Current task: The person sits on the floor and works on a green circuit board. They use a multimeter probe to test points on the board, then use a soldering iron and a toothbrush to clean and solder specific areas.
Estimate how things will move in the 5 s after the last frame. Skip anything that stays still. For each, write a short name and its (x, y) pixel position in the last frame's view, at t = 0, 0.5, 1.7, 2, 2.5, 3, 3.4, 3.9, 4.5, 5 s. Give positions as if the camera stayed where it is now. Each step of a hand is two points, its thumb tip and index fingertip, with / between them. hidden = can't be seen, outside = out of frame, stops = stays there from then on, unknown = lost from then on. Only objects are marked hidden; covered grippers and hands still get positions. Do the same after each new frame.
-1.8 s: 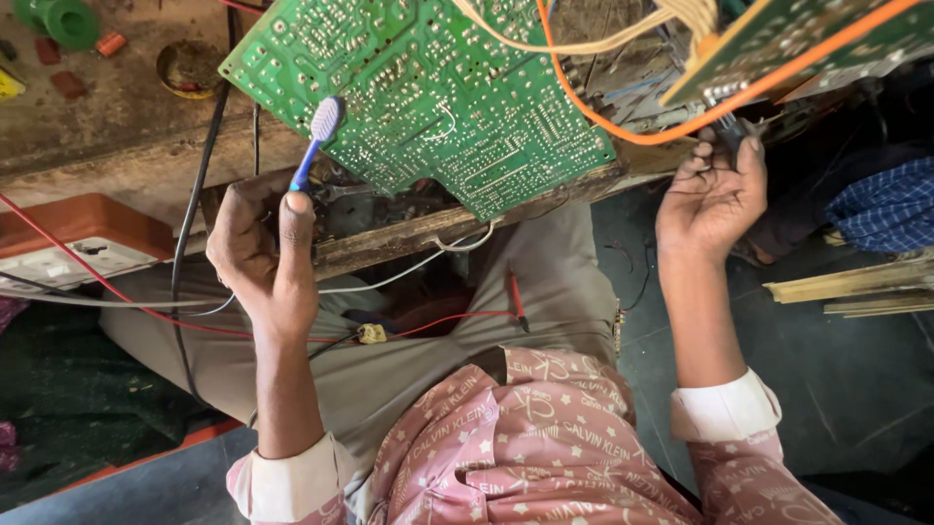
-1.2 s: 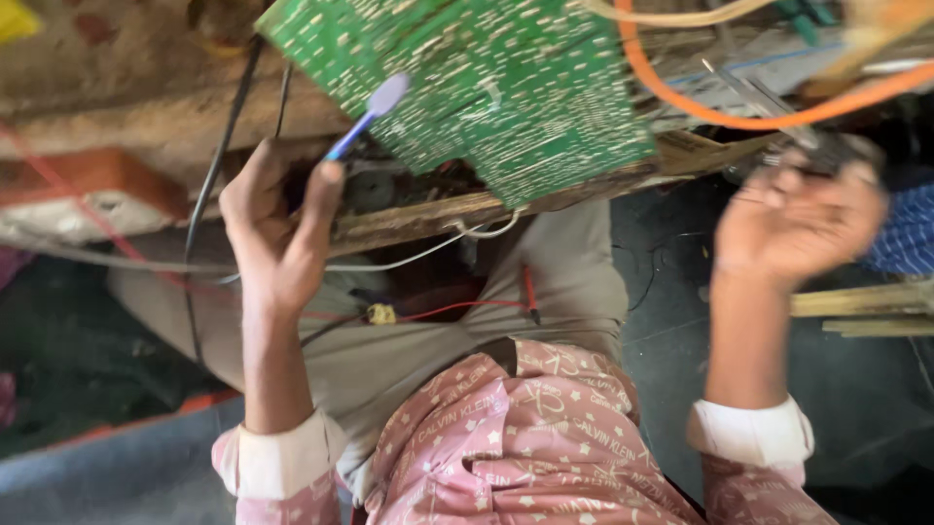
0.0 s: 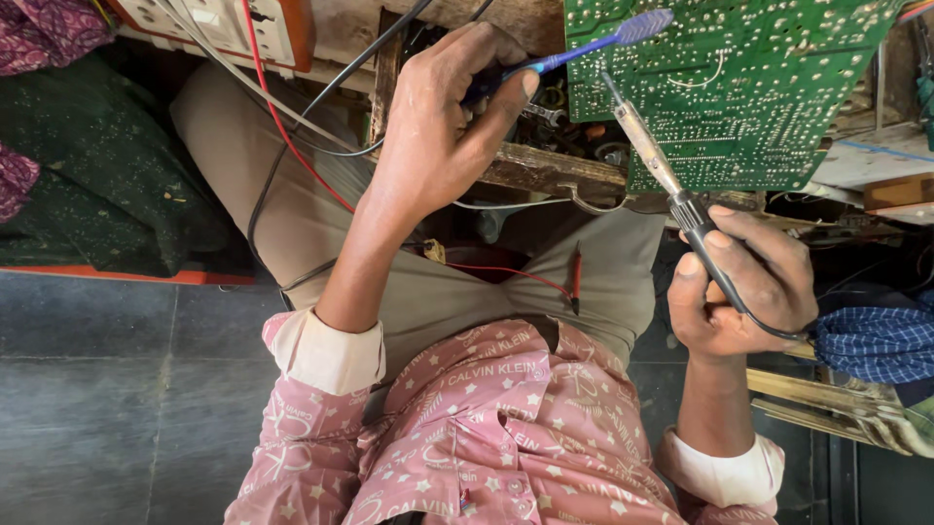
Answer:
blue toothbrush: (555, 61) (552, 50) (525, 78) (524, 82) (537, 81) (514, 41) (531, 20) (542, 21) stops
soldering iron with black handle: (680, 198) (681, 197) (722, 209) (797, 222) (898, 195) (858, 178) (887, 263) (623, 217) (611, 213) (612, 211)
left hand: (529, 81)/(508, 68) (513, 65)/(496, 55) (497, 83)/(490, 57) (493, 95)/(488, 65) (512, 93)/(485, 86) (504, 55)/(486, 57) (515, 45)/(496, 55) (515, 44)/(499, 51) stops
right hand: (692, 253)/(716, 238) (693, 253)/(718, 237) (736, 273)/(771, 249) (821, 287)/(868, 270) (926, 241)/outside (892, 231)/(899, 219) (925, 321)/(908, 316) (612, 272)/(626, 264) (607, 263)/(595, 258) (605, 260)/(595, 256)

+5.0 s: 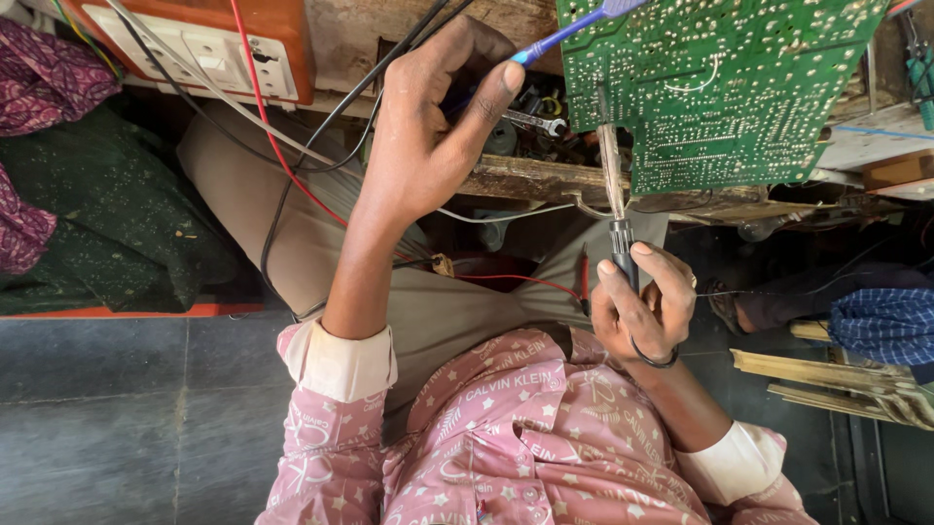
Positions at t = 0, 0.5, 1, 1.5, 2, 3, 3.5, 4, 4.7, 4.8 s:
blue toothbrush: (540, 47) (540, 50) (539, 51) (539, 51) (539, 52) (531, 57) (532, 58) (531, 60) (547, 66) (557, 66)
soldering iron with black handle: (619, 216) (629, 216) (680, 214) (661, 213) (678, 206) (708, 185) (685, 202) (716, 182) (703, 190) (706, 187)
left hand: (517, 71)/(502, 71) (519, 72)/(502, 74) (517, 72)/(498, 79) (519, 71)/(499, 74) (518, 72)/(499, 75) (519, 75)/(511, 56) (518, 74)/(509, 62) (516, 78)/(513, 55) (525, 83)/(508, 76) (526, 86)/(507, 86)
right hand: (615, 265)/(605, 262) (623, 264)/(620, 260) (673, 270)/(708, 256) (663, 266)/(699, 245) (695, 259)/(732, 227) (775, 238)/(728, 206) (719, 263)/(740, 217) (780, 227)/(734, 211) (748, 247)/(754, 209) (758, 241)/(755, 206)

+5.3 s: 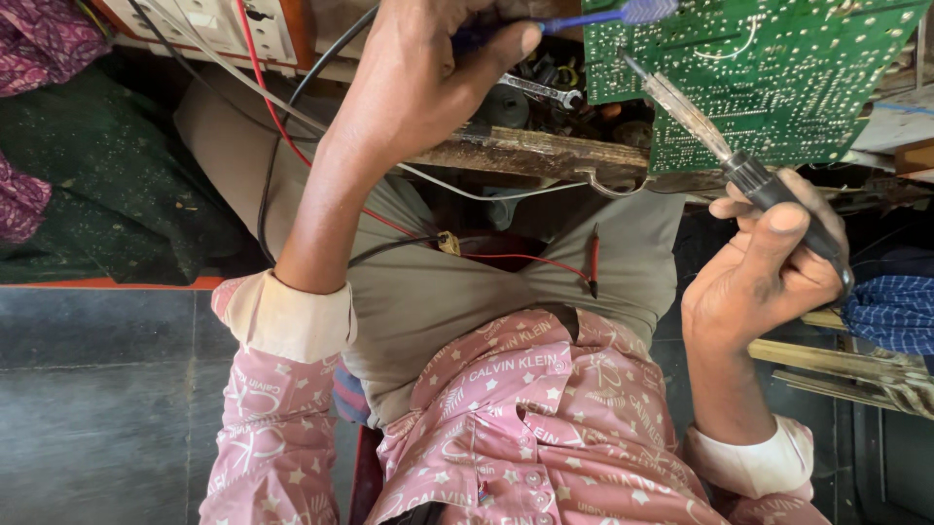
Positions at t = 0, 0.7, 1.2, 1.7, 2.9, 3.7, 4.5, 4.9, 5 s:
blue toothbrush: (562, 23) (526, 55) (523, 111) (522, 69) (510, 22) stops
soldering iron with black handle: (733, 162) (931, 204) (919, 152) outside (668, 194) (635, 199) (650, 195) (637, 195) (639, 195)
left hand: (529, 40)/(510, 26) (504, 72)/(483, 52) (509, 115)/(492, 92) (503, 72)/(484, 71) (490, 33)/(455, 52) (489, 39)/(461, 55) (489, 40)/(462, 50) stops
right hand: (794, 217)/(775, 181) outside outside outside (664, 254)/(695, 234) (621, 252)/(639, 231) (644, 252)/(672, 218) (630, 249)/(644, 225) (632, 249)/(646, 225)

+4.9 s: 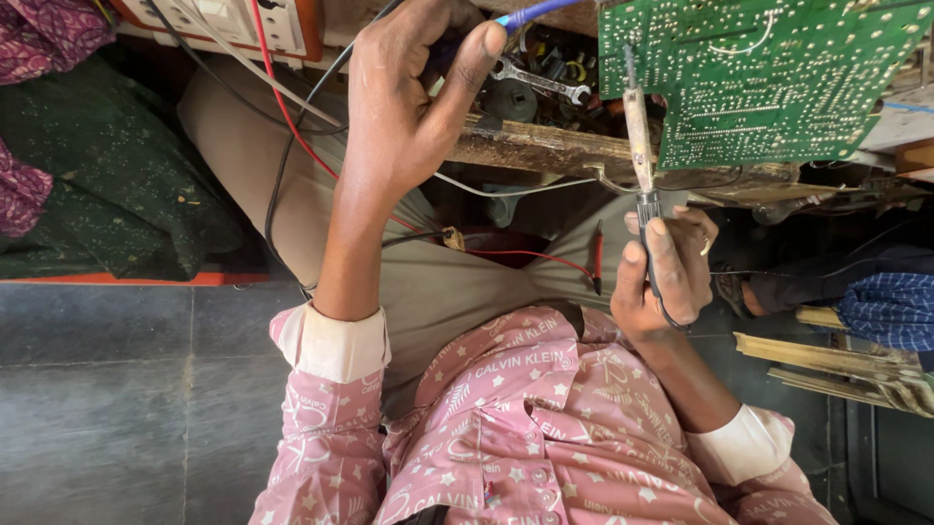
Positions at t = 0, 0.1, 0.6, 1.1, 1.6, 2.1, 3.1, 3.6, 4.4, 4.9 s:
blue toothbrush: (518, 17) (519, 17) (518, 16) (518, 17) (517, 17) (515, 16) (491, 23) (475, 35) outside outside
soldering iron with black handle: (647, 191) (649, 191) (646, 193) (653, 193) (669, 190) (668, 189) (892, 138) outside outside outside
left hand: (501, 31)/(476, 39) (501, 31)/(476, 39) (501, 30)/(478, 40) (500, 30)/(474, 43) (497, 31)/(473, 40) (493, 32)/(472, 38) (479, 33)/(450, 55) (461, 40)/(442, 47) (420, 19)/outside (424, 26)/(416, 8)
right hand: (638, 245)/(655, 221) (641, 246)/(656, 222) (637, 247)/(655, 222) (648, 244)/(667, 216) (668, 248)/(693, 210) (667, 246)/(690, 210) outside/(929, 166) outside outside (872, 16)/outside

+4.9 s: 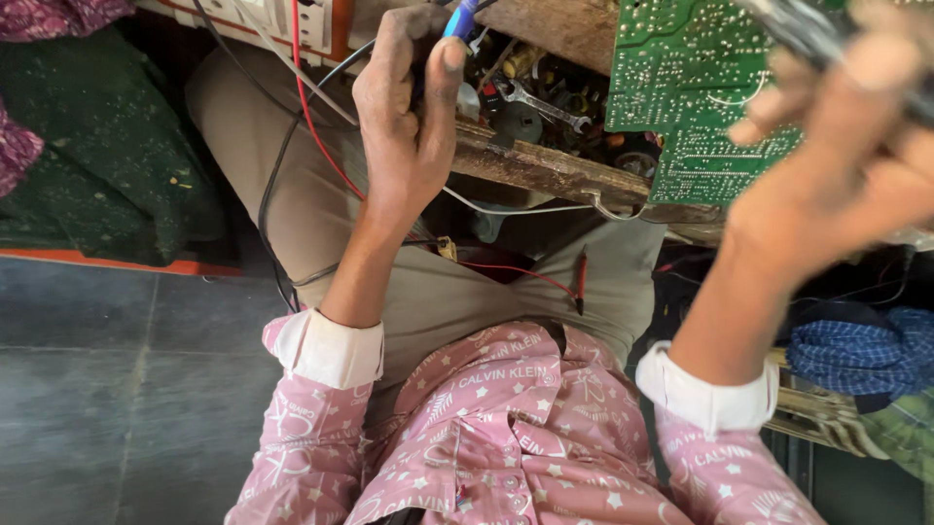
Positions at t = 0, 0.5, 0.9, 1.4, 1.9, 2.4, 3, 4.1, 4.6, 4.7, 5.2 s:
blue toothbrush: (461, 20) (468, 25) (473, 31) (475, 34) (583, 58) (624, 58) (556, 80) (537, 34) (552, 30) stops
soldering iron with black handle: (800, 29) (804, 172) (789, 163) (788, 159) (785, 163) (785, 163) outside (910, 228) (726, 206) stops
left hand: (454, 45)/(447, 28) (463, 43)/(449, 20) (467, 48)/(457, 30) (474, 39)/(461, 30) (542, 75)/(524, 60) (573, 74)/(574, 45) (522, 83)/(502, 69) (516, 46)/(492, 59) (524, 41)/(501, 49) stops
right hand: (848, 92)/(843, 48) (889, 208)/(847, 194) (876, 199)/(833, 187) (871, 205)/(821, 195) (868, 209)/(818, 194) (869, 207)/(813, 192) outside outside/(908, 275) (740, 254)/(780, 233) (734, 252)/(776, 231) (748, 253)/(793, 230)

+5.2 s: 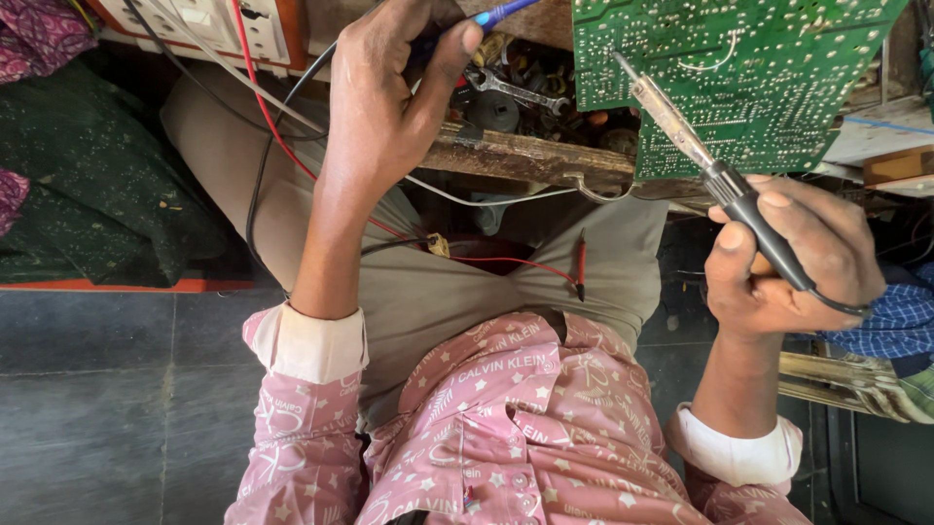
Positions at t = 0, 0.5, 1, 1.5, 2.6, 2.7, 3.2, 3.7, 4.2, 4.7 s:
blue toothbrush: (496, 15) (493, 17) (492, 20) (534, 37) (515, 43) (513, 42) (545, 34) (507, 47) outside outside
soldering iron with black handle: (714, 171) (758, 142) (759, 138) (756, 135) (764, 138) (757, 136) (760, 133) (799, 170) (841, 260) (812, 167)
left hand: (476, 27)/(451, 34) (467, 32)/(452, 31) (469, 34)/(457, 25) (497, 54)/(480, 42) (473, 53)/(443, 37) (472, 51)/(441, 39) (498, 54)/(490, 25) (474, 63)/(452, 56) (499, 21)/outside outside/(481, 29)
right hand: (735, 224)/(780, 196) (837, 175)/(796, 161) (848, 178)/(800, 168) (847, 171)/(786, 163) (864, 179)/(800, 174) (855, 176)/(794, 168) (855, 169)/(795, 167) (894, 220)/(853, 201) (822, 337)/(878, 301) (770, 211)/(806, 194)

